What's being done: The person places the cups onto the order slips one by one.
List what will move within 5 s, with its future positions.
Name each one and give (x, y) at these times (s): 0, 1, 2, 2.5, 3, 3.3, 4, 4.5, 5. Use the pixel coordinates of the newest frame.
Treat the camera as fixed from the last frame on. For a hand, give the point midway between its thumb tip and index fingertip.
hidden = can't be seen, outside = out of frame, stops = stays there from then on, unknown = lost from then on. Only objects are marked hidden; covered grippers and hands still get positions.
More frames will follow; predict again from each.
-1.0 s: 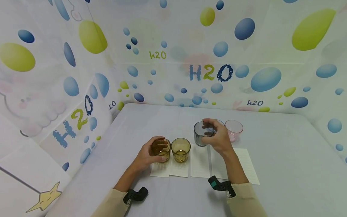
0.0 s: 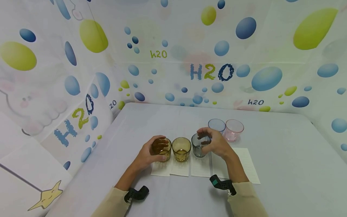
right hand: (196, 142) (196, 146) (194, 146) (194, 142) (194, 139) (194, 137) (199, 129) (202, 125) (210, 120)

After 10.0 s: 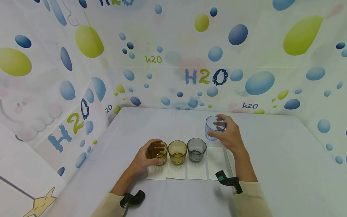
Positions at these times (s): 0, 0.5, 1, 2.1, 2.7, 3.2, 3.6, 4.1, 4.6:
blue glass cup: (214, 128) (215, 131) (214, 135) (214, 141) (214, 145) (215, 147) (215, 148) stops
right hand: (209, 124) (210, 127) (208, 132) (208, 139) (208, 142) (209, 145) (209, 146) (209, 148) (211, 149)

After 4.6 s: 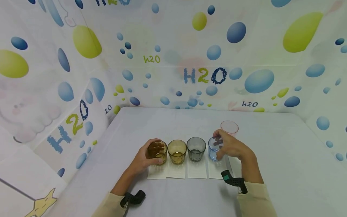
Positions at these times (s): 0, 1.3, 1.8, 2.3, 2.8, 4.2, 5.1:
right hand: (210, 148) (211, 121) (215, 122) (216, 122) (218, 120) (218, 127) (223, 126)

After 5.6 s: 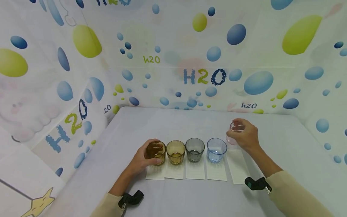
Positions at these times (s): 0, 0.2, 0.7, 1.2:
pink glass cup: (235, 133) (236, 135) (237, 140) (237, 148)
right hand: (226, 127) (226, 128) (227, 134) (227, 141)

